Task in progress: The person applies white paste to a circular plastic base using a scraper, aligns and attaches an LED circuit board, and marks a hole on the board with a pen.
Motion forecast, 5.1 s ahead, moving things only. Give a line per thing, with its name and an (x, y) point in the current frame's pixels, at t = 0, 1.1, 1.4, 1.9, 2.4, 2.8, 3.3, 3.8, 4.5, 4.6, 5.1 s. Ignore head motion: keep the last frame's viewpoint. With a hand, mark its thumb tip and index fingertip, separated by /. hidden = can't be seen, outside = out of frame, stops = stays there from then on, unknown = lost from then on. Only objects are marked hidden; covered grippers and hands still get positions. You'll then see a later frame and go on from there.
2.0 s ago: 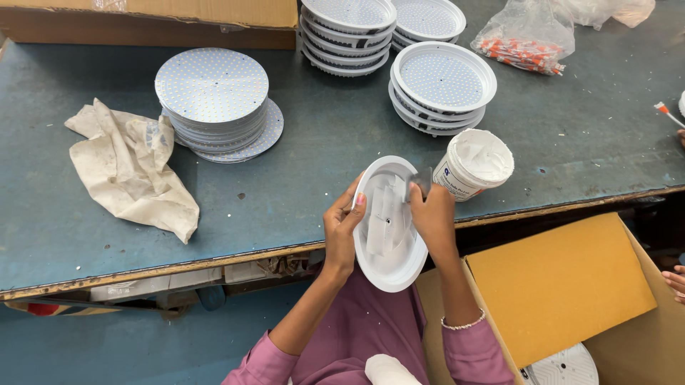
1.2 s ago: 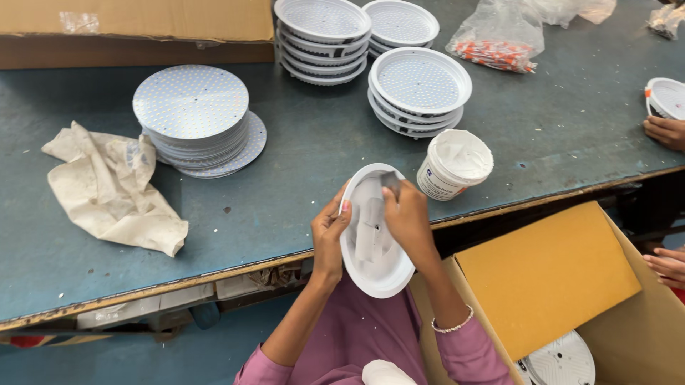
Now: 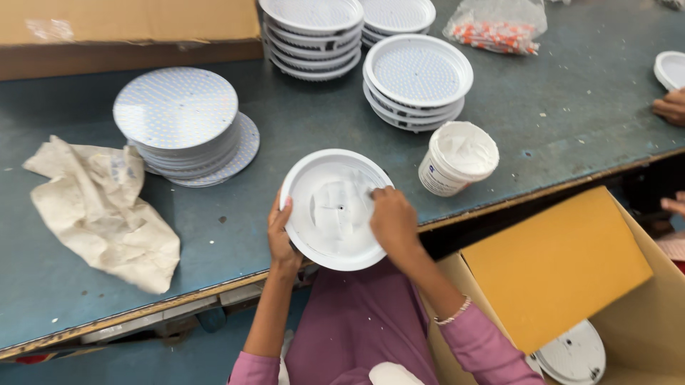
flat metal scraper: (374, 194) (463, 147) (458, 147) (462, 137) (489, 123) (374, 187) (350, 219) (351, 201) (342, 197) (349, 215) (310, 179)
left hand: (289, 200)/(295, 181) (280, 197)/(292, 179) (281, 196)/(293, 178) (280, 196)/(293, 178) (282, 196)/(292, 177) (282, 197)/(292, 178) (273, 198)/(286, 179) stops
right hand: (378, 206)/(375, 196) (468, 149)/(458, 131) (461, 150)/(460, 133) (462, 140)/(470, 123) (485, 124)/(504, 111) (383, 193)/(377, 177) (364, 232)/(350, 215) (361, 210)/(345, 201) (357, 205)/(339, 193) (365, 219)/(346, 208) (315, 186)/(315, 183)

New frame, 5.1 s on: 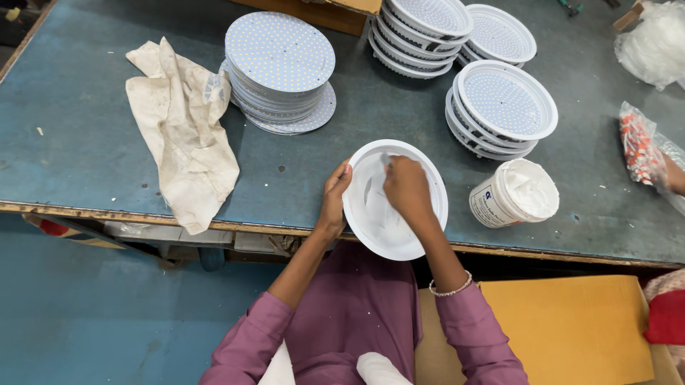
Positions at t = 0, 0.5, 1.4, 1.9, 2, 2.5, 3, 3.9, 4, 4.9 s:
flat metal scraper: (386, 163) (413, 250) (366, 195) (372, 211) (373, 214) (379, 230) (389, 230) (406, 230) (401, 231) (428, 217)
right hand: (390, 170)/(389, 168) (432, 253)/(399, 237) (371, 204)/(364, 196) (419, 235)/(398, 223) (422, 203)/(408, 190) (400, 239)/(384, 221) (395, 191)/(384, 178) (410, 247)/(410, 235) (410, 243)/(405, 230) (425, 233)/(423, 222)

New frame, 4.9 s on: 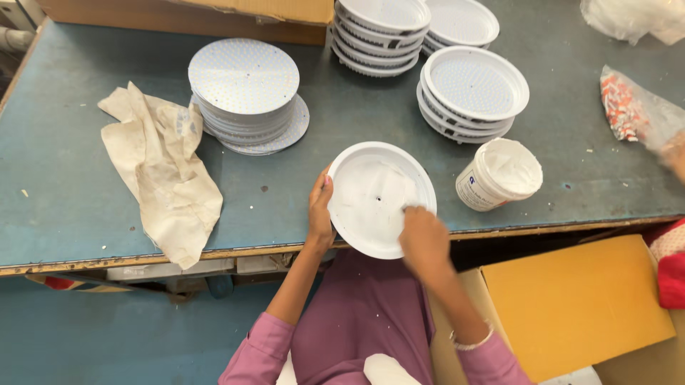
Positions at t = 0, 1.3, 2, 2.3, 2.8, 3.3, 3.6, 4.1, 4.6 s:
white round plastic base: (381, 200) (375, 180) stops
flat metal scraper: (407, 210) (465, 201) (421, 202) stops
round LED circuit board: (244, 76) (306, 127) (331, 194) (328, 193) (358, 216) (408, 245) (401, 244) (393, 249) (343, 281)
left hand: (327, 176)/(339, 162) (235, 112)/(248, 114) (269, 183)/(283, 183) (267, 183)/(281, 183) (294, 218)/(303, 213) (367, 254)/(356, 208) (373, 239)/(349, 207) (378, 235)/(345, 206) (315, 196)/(342, 216)
right hand: (411, 224)/(408, 213) (463, 203)/(458, 195) (428, 201)/(428, 207) (431, 199)/(430, 206) (465, 237)/(429, 229) (452, 257)/(462, 235) (442, 260)/(457, 243) (431, 273)/(443, 258) (371, 286)/(366, 260)

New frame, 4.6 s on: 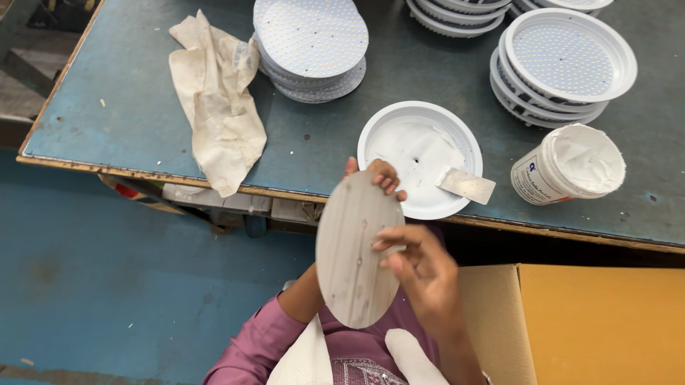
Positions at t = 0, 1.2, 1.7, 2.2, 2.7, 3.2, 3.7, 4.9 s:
round LED circuit board: (361, 249) (371, 258) (378, 260) (400, 213) (186, 245) (157, 367) (147, 369) (191, 319)
left hand: (349, 161)/(372, 186) (369, 179)/(382, 203) (360, 180)/(375, 207) (326, 166)/(348, 170) (134, 269)/(154, 248) outside outside (144, 367)/(151, 351)
right hand: (387, 258)/(387, 232) (383, 235)/(386, 220) (388, 227)/(391, 217) (423, 232)/(412, 218) (236, 201)/(233, 159) (237, 163)/(217, 132) (229, 154)/(217, 121) (22, 147)/(27, 128)

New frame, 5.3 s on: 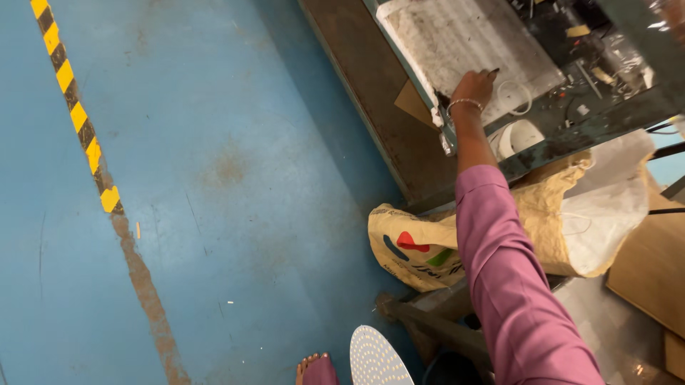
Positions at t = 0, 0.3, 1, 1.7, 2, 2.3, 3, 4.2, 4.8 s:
round LED circuit board: (380, 361) (380, 339) (386, 259) outside outside outside outside outside outside
thin dark pen: (491, 73) (491, 60) (455, 289) outside outside outside outside outside outside
left hand: (295, 327)/(304, 315) (301, 311)/(311, 301) (364, 268)/(370, 257) outside outside outside outside outside outside
right hand: (468, 75)/(476, 76) (498, 55)/(504, 57) (446, 286)/(438, 278) outside outside outside outside outside outside

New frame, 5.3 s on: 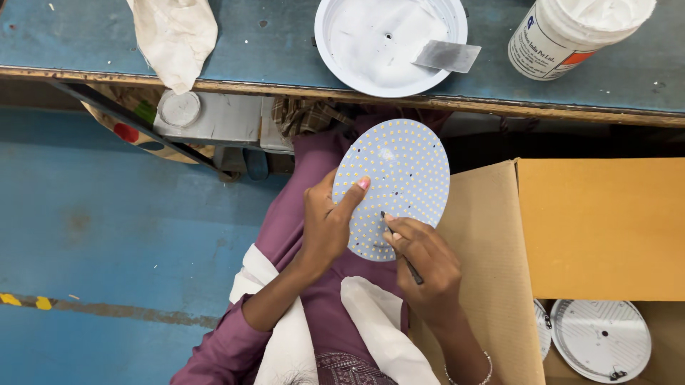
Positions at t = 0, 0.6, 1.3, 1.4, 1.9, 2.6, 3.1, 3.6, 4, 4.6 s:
round LED circuit board: (391, 190) (429, 183) (470, 184) (469, 178) (422, 145) (292, 82) (278, 105) (197, 44) (221, 68) (146, 51)
thin dark pen: (402, 249) (523, 228) (486, 207) (484, 203) (614, 199) (335, 88) (292, 76) (269, 41) (251, 15) outside
left hand: (365, 179)/(368, 175) (395, 161)/(397, 157) (453, 170)/(454, 164) (449, 165)/(452, 160) (401, 111)/(424, 113) (320, 95)/(308, 99) (312, 128)/(302, 132) (260, 58)/(250, 60) (247, 85)/(251, 77) (186, 53)/(184, 56)
right hand: (396, 237)/(399, 236) (510, 219)/(516, 225) (476, 193)/(483, 195) (475, 192)/(484, 190) (622, 186)/(611, 175) (314, 76)/(318, 73) (274, 49)/(281, 40) (306, 39)/(311, 44) (238, 61)/(231, 53) (236, 8)/outside

